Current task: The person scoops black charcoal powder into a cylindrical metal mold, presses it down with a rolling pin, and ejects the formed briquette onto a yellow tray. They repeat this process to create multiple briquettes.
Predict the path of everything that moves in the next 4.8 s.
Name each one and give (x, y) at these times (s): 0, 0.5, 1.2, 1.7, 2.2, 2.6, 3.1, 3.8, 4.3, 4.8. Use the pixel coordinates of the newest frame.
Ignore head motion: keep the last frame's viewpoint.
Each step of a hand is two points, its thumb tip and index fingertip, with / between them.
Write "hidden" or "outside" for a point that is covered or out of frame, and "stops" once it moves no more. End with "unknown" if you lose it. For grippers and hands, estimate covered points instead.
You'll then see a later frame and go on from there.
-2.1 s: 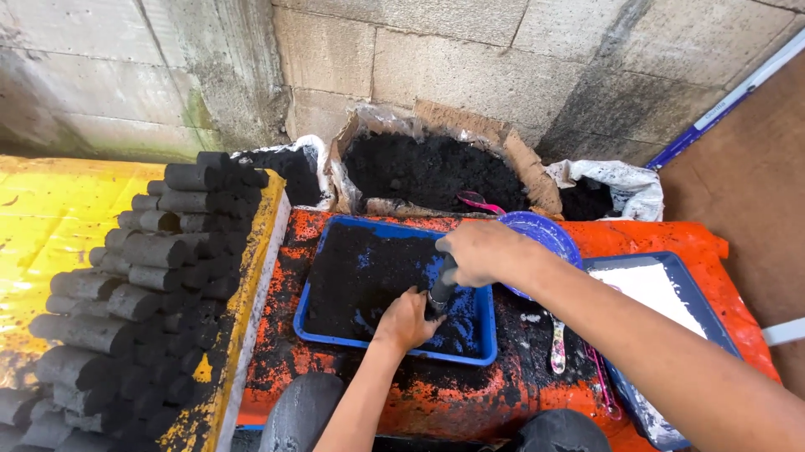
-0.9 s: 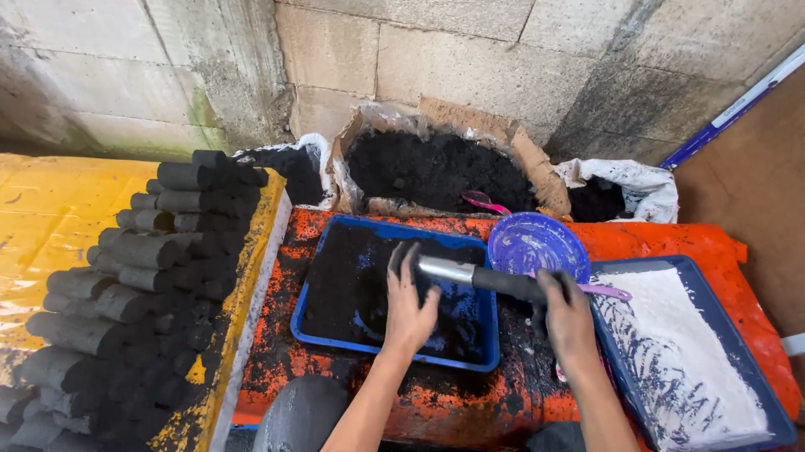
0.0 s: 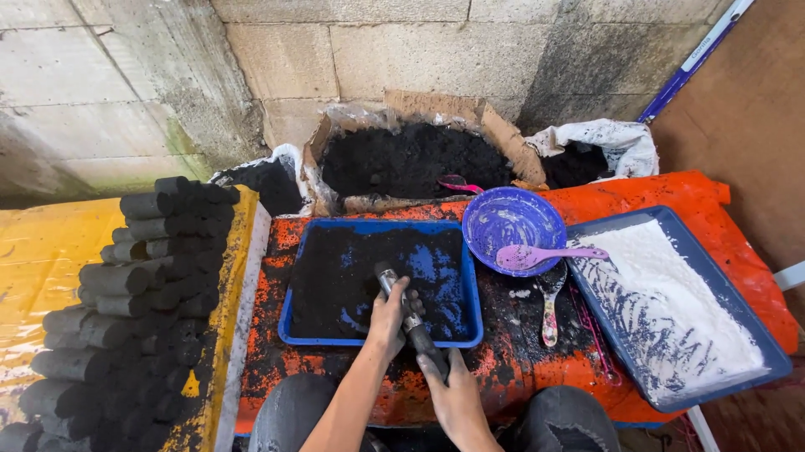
cylindrical metal mold with black handle: (407, 316) (419, 317) (452, 310) (459, 306) (453, 305) stops
left hand: (406, 278)/(407, 281) (425, 283)/(425, 290) (408, 301)/(398, 262) (394, 268)/(399, 260) (407, 283)/(403, 297) (422, 289)/(406, 273) (418, 281)/(397, 281) (417, 312)/(409, 293) (418, 286)/(398, 280) (373, 267)/(359, 265)
right hand: (422, 354)/(441, 351) (415, 344)/(432, 336) (450, 320)/(450, 317) (454, 318)/(452, 313) (449, 319)/(447, 316) (448, 317)/(449, 316) (446, 317)/(449, 315) (447, 317)/(447, 317) (449, 317)/(447, 318) (442, 317)/(456, 312)

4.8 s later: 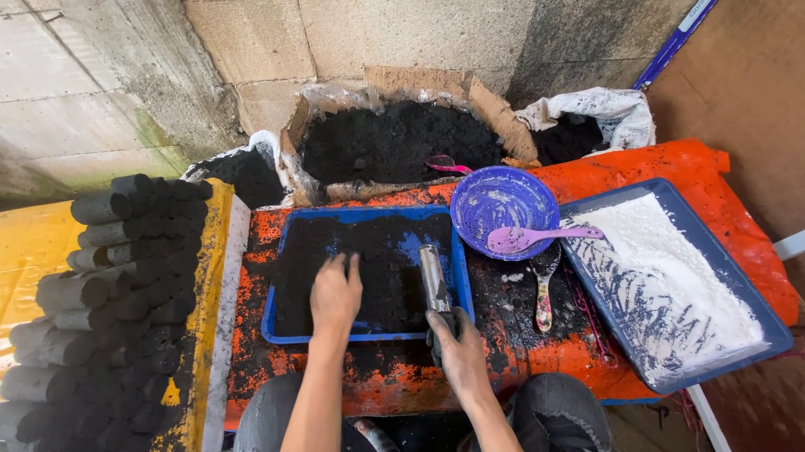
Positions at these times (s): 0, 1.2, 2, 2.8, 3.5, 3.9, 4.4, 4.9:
cylindrical metal mold with black handle: (438, 298) (430, 290) (430, 290) (453, 282) (453, 279) (455, 282) (458, 278) (454, 274)
left hand: (359, 260)/(345, 258) (391, 262)/(386, 255) (399, 248)/(391, 263) (389, 262)/(395, 248) (417, 278)/(416, 263) (416, 257)/(398, 249) (431, 261)/(434, 252) (398, 234)/(351, 220)
right hand: (431, 312)/(447, 304) (423, 311)/(436, 301) (425, 309)/(456, 297) (446, 297)/(459, 292) (448, 296)/(465, 290) (451, 297)/(467, 291) (452, 289)/(470, 287) (450, 287)/(467, 286)

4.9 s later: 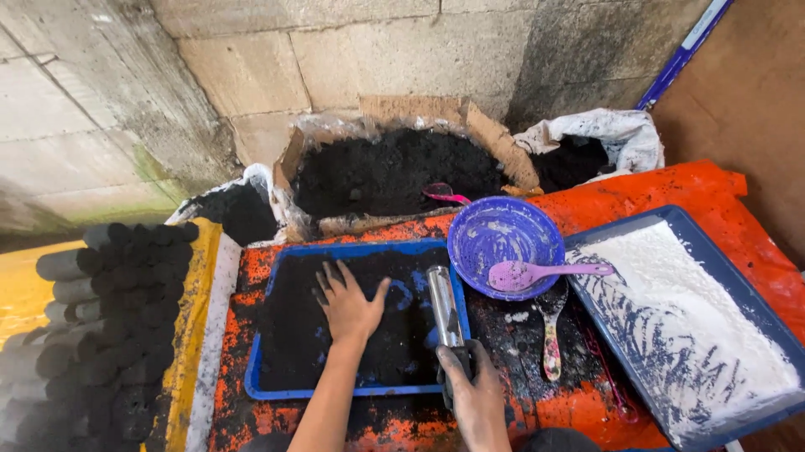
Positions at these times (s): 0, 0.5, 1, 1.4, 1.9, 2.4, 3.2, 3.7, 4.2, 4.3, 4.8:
cylindrical metal mold with black handle: (448, 326) (445, 326) (449, 323) (457, 324) (461, 325) (461, 324) (464, 324) (461, 324) (470, 323) (471, 324) (407, 329)
left hand: (389, 277)/(340, 260) (437, 307)/(421, 254) (430, 289)/(437, 273) (415, 305)/(396, 330) (419, 360)/(377, 298) (420, 330)/(412, 306) (434, 348)/(438, 326) (435, 342)/(439, 324) (437, 319)/(425, 315) (428, 315)/(412, 307) (369, 310)/(366, 315)
right hand: (442, 344)/(463, 338) (439, 349)/(458, 337) (442, 345)/(453, 336) (451, 351)/(458, 342) (455, 353)/(460, 346) (453, 350)/(458, 346) (456, 351)/(464, 343) (448, 350)/(459, 343) (459, 346)/(486, 334) (461, 347)/(473, 340) (397, 369)/(407, 337)

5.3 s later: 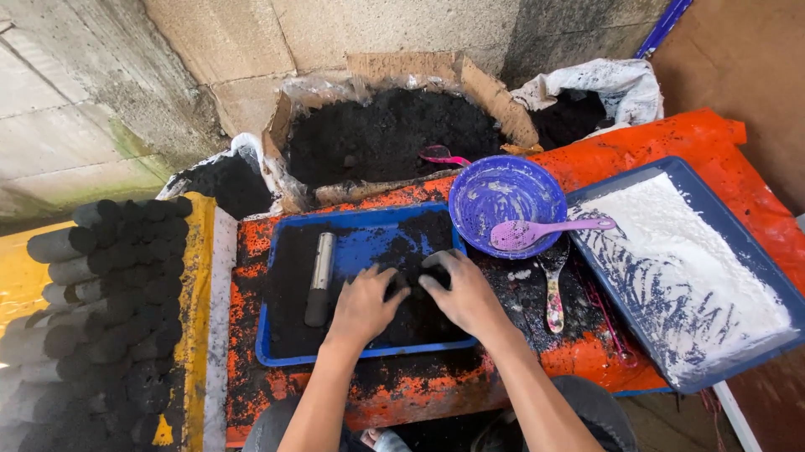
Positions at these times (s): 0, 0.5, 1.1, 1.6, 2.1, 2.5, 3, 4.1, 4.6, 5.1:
left hand: (409, 293)/(397, 275) (399, 296)/(400, 271) (400, 266)/(395, 252) (394, 272)/(391, 244) (408, 296)/(411, 267) (399, 273)/(387, 285) (393, 261)/(386, 259) (393, 262)/(383, 265) (406, 319)/(394, 278) (423, 306)/(414, 277)
right hand: (421, 286)/(422, 266) (417, 295)/(412, 275) (421, 269)/(426, 252) (420, 276)/(424, 263) (425, 273)/(425, 275) (421, 292)/(421, 267) (407, 302)/(405, 286) (432, 332)/(426, 285) (430, 286)/(424, 266) (439, 289)/(428, 267)

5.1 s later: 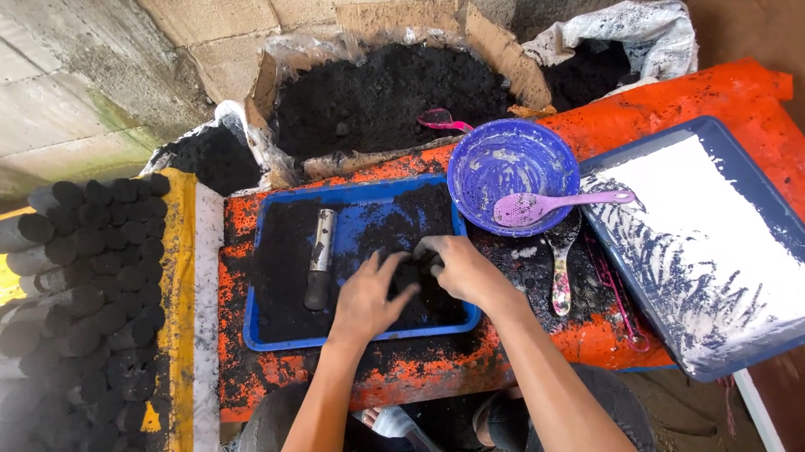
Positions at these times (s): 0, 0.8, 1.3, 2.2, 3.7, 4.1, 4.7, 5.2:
left hand: (416, 291)/(407, 259) (405, 259)/(393, 277) (443, 320)/(418, 250) (428, 260)/(423, 242) (395, 243)/(387, 248) (449, 271)/(437, 218) (366, 257)/(338, 244) (380, 259)/(370, 251)
right hand: (432, 273)/(422, 248) (417, 271)/(415, 246) (424, 253)/(419, 242) (427, 236)/(423, 226) (428, 246)/(430, 213) (429, 232)/(431, 205) (419, 230)/(418, 221) (418, 238)/(415, 228)

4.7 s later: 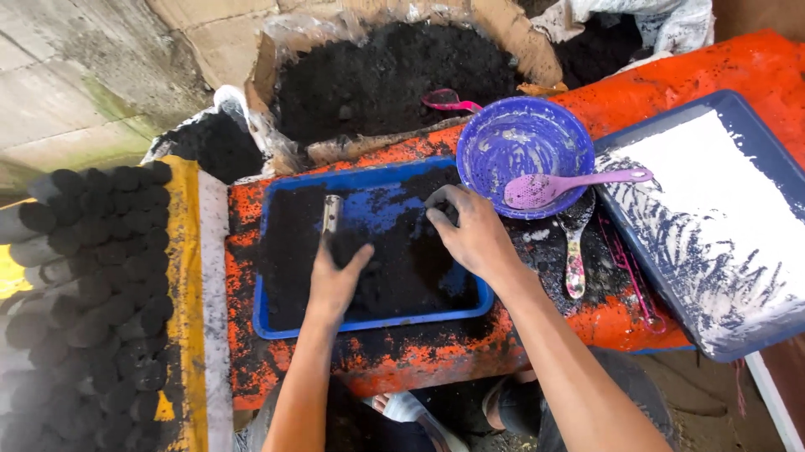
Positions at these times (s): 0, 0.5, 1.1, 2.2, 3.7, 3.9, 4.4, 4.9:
left hand: (374, 240)/(344, 228) (388, 242)/(377, 234) (449, 269)/(440, 221) (407, 241)/(400, 237) (449, 250)/(449, 216) (430, 241)/(430, 227) (396, 243)/(391, 251) (421, 266)/(413, 243)
right hand: (429, 212)/(428, 202) (429, 219)/(424, 210) (425, 220)/(424, 208) (432, 225)/(430, 213) (441, 214)/(439, 203) (446, 215)/(443, 206) (447, 225)/(441, 217) (443, 226)/(440, 213)

